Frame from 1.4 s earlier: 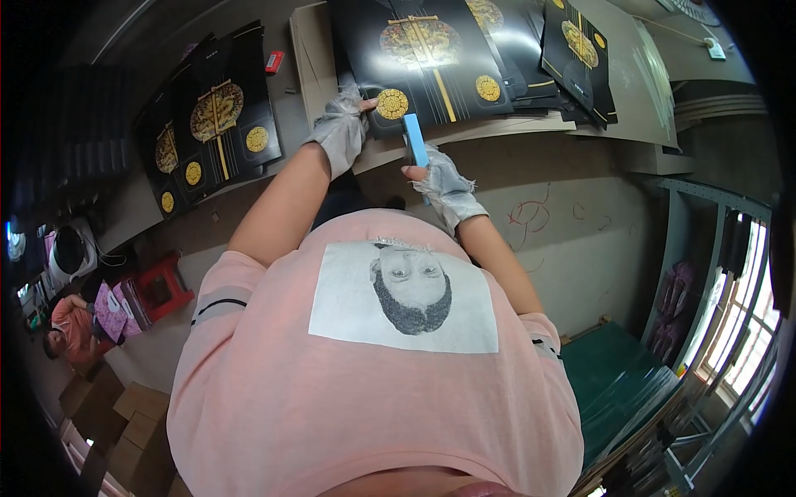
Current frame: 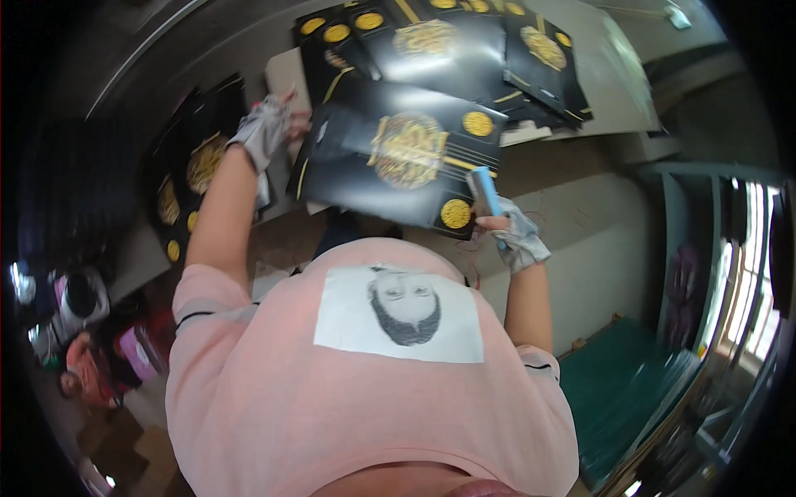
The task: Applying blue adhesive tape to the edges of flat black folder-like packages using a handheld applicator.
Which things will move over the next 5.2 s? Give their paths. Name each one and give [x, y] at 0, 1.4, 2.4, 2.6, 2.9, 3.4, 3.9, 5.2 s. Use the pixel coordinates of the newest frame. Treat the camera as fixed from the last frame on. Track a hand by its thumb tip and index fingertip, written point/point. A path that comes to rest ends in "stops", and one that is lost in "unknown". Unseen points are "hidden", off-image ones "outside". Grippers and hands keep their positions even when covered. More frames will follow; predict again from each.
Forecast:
blue handheld stapler-like applicator: [486, 196] [454, 174] [443, 172] [444, 173] [485, 167] [425, 156] [429, 154] [468, 179]
black folder with gold emblems: [408, 152] [425, 73] [424, 77] [419, 76] [432, 74] [443, 70] [430, 58] [491, 70]
black folder with gold emblems: [206, 159] [206, 159] [206, 159] [206, 159] [206, 159] [206, 159] [206, 159] [383, 71]
left hand: [285, 90]/[294, 102] [344, 137]/[357, 148] [389, 145]/[397, 149] [378, 141]/[390, 148] [344, 127]/[349, 126] [385, 128]/[382, 125] [390, 137]/[390, 128] [405, 140]/[423, 116]
right hand: [478, 217]/[472, 201] [440, 191]/[450, 188] [419, 193]/[427, 191] [431, 191]/[434, 189] [463, 180]/[467, 178] [410, 178]/[416, 171] [418, 179]/[424, 180] [443, 200]/[448, 191]

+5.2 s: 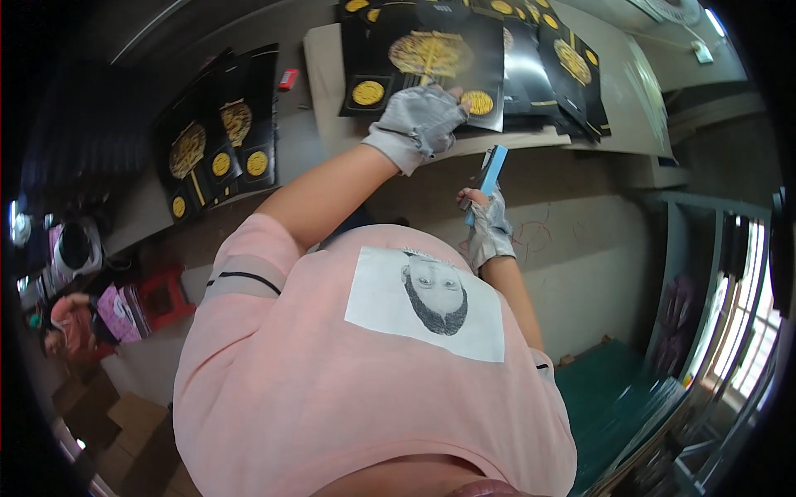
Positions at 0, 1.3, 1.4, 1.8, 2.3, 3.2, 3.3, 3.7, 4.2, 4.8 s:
blue handheld stapler-like applicator: [491, 173] [486, 178] [490, 180] [485, 175] [464, 168] [475, 176] [477, 175] [459, 167] [435, 159] [434, 158]
black folder with gold emblems: [429, 56] [460, 80] [462, 83] [474, 86] [478, 79] [460, 71] [450, 65] [441, 62] [447, 64] [449, 64]
left hand: [441, 121]/[462, 103] [463, 149]/[474, 122] [438, 118]/[432, 83] [412, 126]/[413, 122] [423, 133]/[433, 118] [408, 98]/[409, 98] [399, 98]/[402, 97] [394, 99]/[395, 93] [401, 101]/[402, 97] [404, 99]/[405, 96]
right hand: [465, 189]/[470, 182] [468, 197]/[472, 192] [473, 199]/[477, 192] [467, 189]/[471, 184] [443, 186]/[445, 175] [454, 188]/[459, 178] [454, 187]/[459, 177] [440, 187]/[450, 179] [423, 185]/[432, 174] [425, 184]/[428, 172]

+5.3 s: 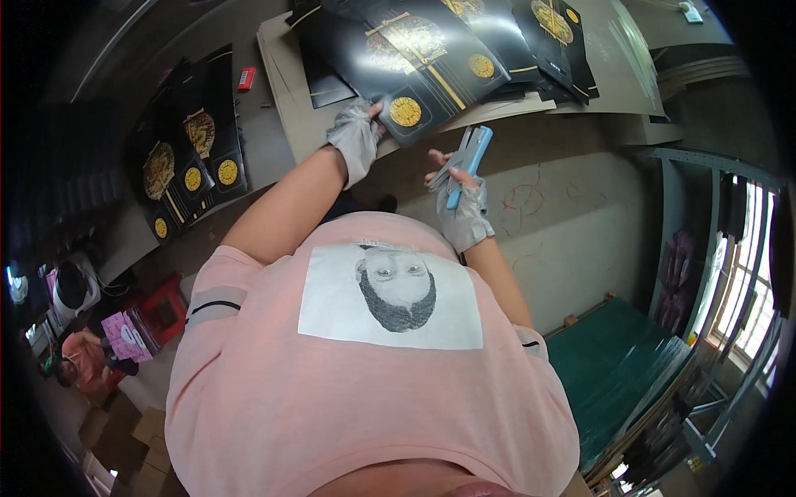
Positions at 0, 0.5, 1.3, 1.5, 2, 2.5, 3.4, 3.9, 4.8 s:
blue handheld stapler-like applicator: [470, 157] [505, 162] [454, 166] [466, 162] [459, 153] [464, 151] [431, 131] [460, 102] [300, 145]
black folder with gold emblems: [405, 45] [426, 89] [441, 41] [447, 39] [442, 37] [442, 40] [468, 42] [463, 3] [463, 3]
black folder with gold emblems: [158, 170] [158, 170] [158, 170] [158, 170] [158, 170] [158, 170] [158, 170] [158, 170] [161, 188]
left hand: [380, 103]/[380, 100] [299, 51]/[302, 66] [393, 100]/[387, 103] [405, 101]/[399, 103] [408, 106]/[403, 110] [401, 106]/[400, 110] [401, 113]/[397, 104] [335, 122]/[323, 90] [203, 220]/[204, 199]
right hand: [452, 170]/[448, 156] [488, 178]/[488, 167] [432, 188]/[445, 183] [439, 175]/[443, 174] [434, 172]/[444, 171] [443, 167]/[448, 166] [415, 157]/[420, 151] [453, 110]/[453, 116] [301, 178]/[304, 177]

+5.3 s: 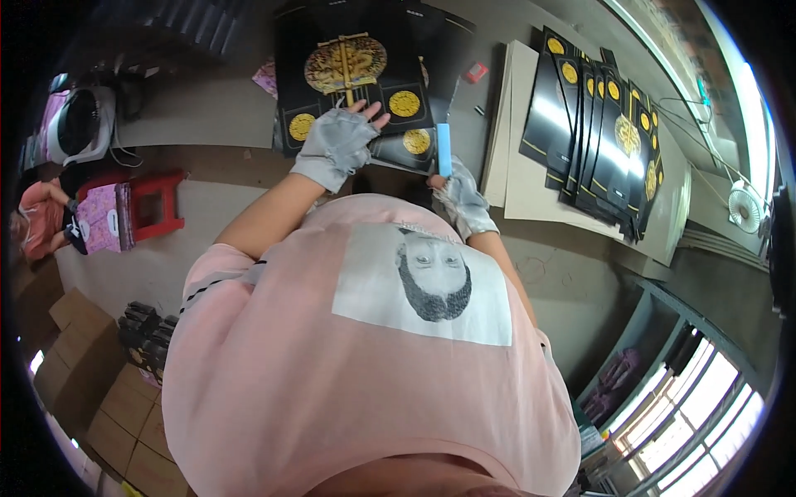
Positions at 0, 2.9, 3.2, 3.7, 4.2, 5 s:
blue handheld stapler-like applicator: [444, 152] [429, 175] [437, 170] [490, 141] [434, 152] [440, 133]
black folder with gold emblems: [346, 63] [379, 89] [387, 80] [358, 7] [380, 39] [393, 38]
left hand: [363, 137]/[386, 116] [269, 42]/[282, 54] [313, 35]/[292, 41] [257, 51]/[276, 60] [350, 105]/[349, 110] [378, 112]/[387, 116]
right hand: [432, 183]/[440, 176] [435, 210]/[433, 204] [430, 204]/[427, 196] [464, 160]/[456, 157] [418, 179]/[423, 169] [421, 154]/[423, 151]

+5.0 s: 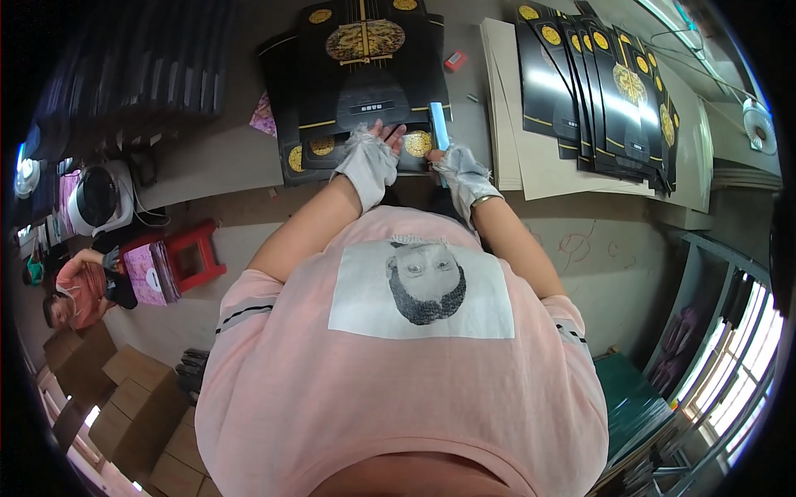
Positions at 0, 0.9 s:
blue handheld stapler-like applicator: [439, 128] [399, 148]
black folder with gold emblems: [366, 48] [389, 54]
left hand: [374, 122]/[384, 124] [369, 133]/[362, 132]
right hand: [426, 152]/[428, 150] [393, 177]/[395, 169]

